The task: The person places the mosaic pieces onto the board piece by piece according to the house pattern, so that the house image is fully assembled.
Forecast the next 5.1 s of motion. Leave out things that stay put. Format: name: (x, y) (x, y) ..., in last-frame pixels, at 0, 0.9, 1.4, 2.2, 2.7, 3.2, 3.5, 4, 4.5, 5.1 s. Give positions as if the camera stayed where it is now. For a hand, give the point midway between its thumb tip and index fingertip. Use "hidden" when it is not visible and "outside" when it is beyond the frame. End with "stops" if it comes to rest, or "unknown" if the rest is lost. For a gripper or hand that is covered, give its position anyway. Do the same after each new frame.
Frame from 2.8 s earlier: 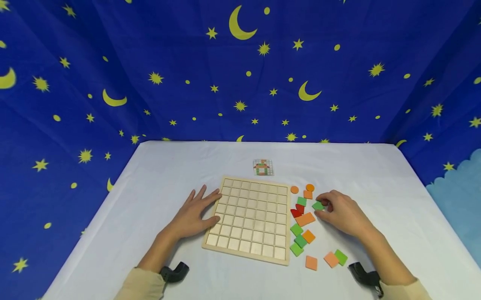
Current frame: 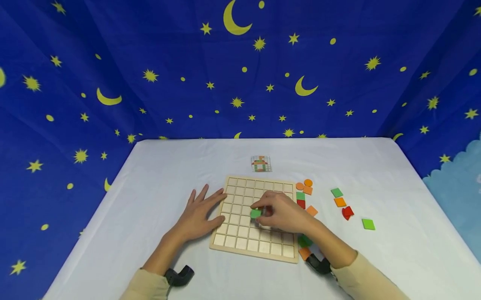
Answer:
green square tile: (256, 214) (240, 214) (235, 220) stops
right hand: (252, 215) (236, 215) (232, 222) (230, 221) (231, 221) (238, 216) (257, 211) (289, 196) (301, 196) (304, 199)

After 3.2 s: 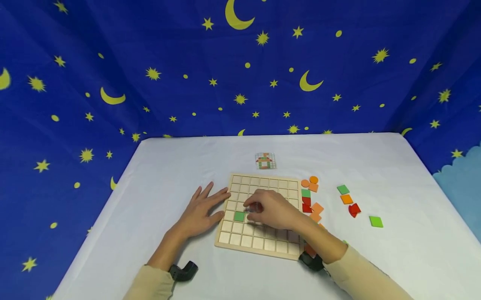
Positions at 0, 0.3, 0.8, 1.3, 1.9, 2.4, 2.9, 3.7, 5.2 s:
green square tile: (306, 193) (306, 193) (307, 193) (308, 194) (312, 195) (314, 195) (306, 198) (289, 202) (247, 222)
right hand: (243, 213) (262, 208) (294, 193) (306, 193) (310, 197) (310, 196) (304, 198) (286, 203) (244, 224)

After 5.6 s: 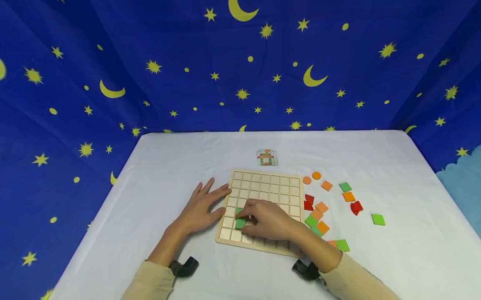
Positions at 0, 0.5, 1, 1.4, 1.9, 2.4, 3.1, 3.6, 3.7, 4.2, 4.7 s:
right hand: (237, 225) (234, 225) (236, 226) (241, 223) (263, 213) (286, 214) (312, 233) stops

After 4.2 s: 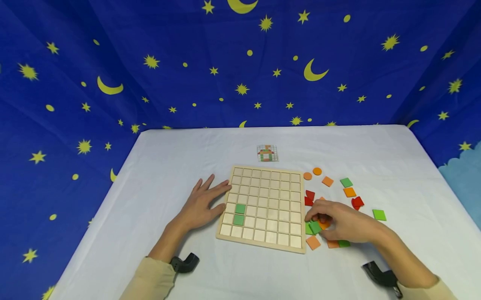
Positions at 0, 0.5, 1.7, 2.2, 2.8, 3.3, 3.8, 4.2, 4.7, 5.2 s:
green square tile: (315, 227) (314, 225) (273, 220) (263, 222) (248, 225) (238, 230) stops
right hand: (313, 229) (312, 228) (271, 221) (259, 222) (244, 226) (234, 232) (233, 234) (238, 232) (268, 220) (296, 210)

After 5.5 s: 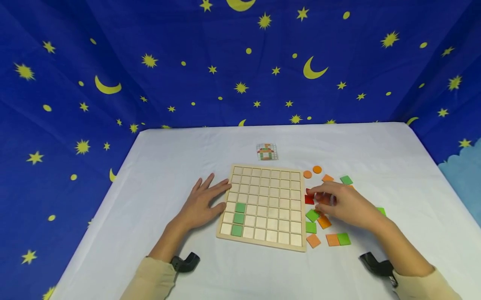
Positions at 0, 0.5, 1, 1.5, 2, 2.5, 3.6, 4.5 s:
orange square tile: (349, 190) (349, 190) (349, 190) (349, 191) (345, 191) (336, 194) (296, 208) (270, 219)
right hand: (311, 201) (327, 196) (343, 190) (348, 191) (343, 193) (334, 196) (295, 210) (267, 221)

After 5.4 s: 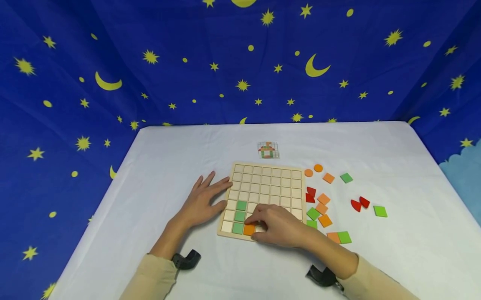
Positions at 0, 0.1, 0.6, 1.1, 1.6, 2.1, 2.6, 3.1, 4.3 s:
right hand: (246, 231) (246, 231) (246, 231) (255, 231) (274, 224) (300, 222) (320, 211) (323, 222) (322, 225)

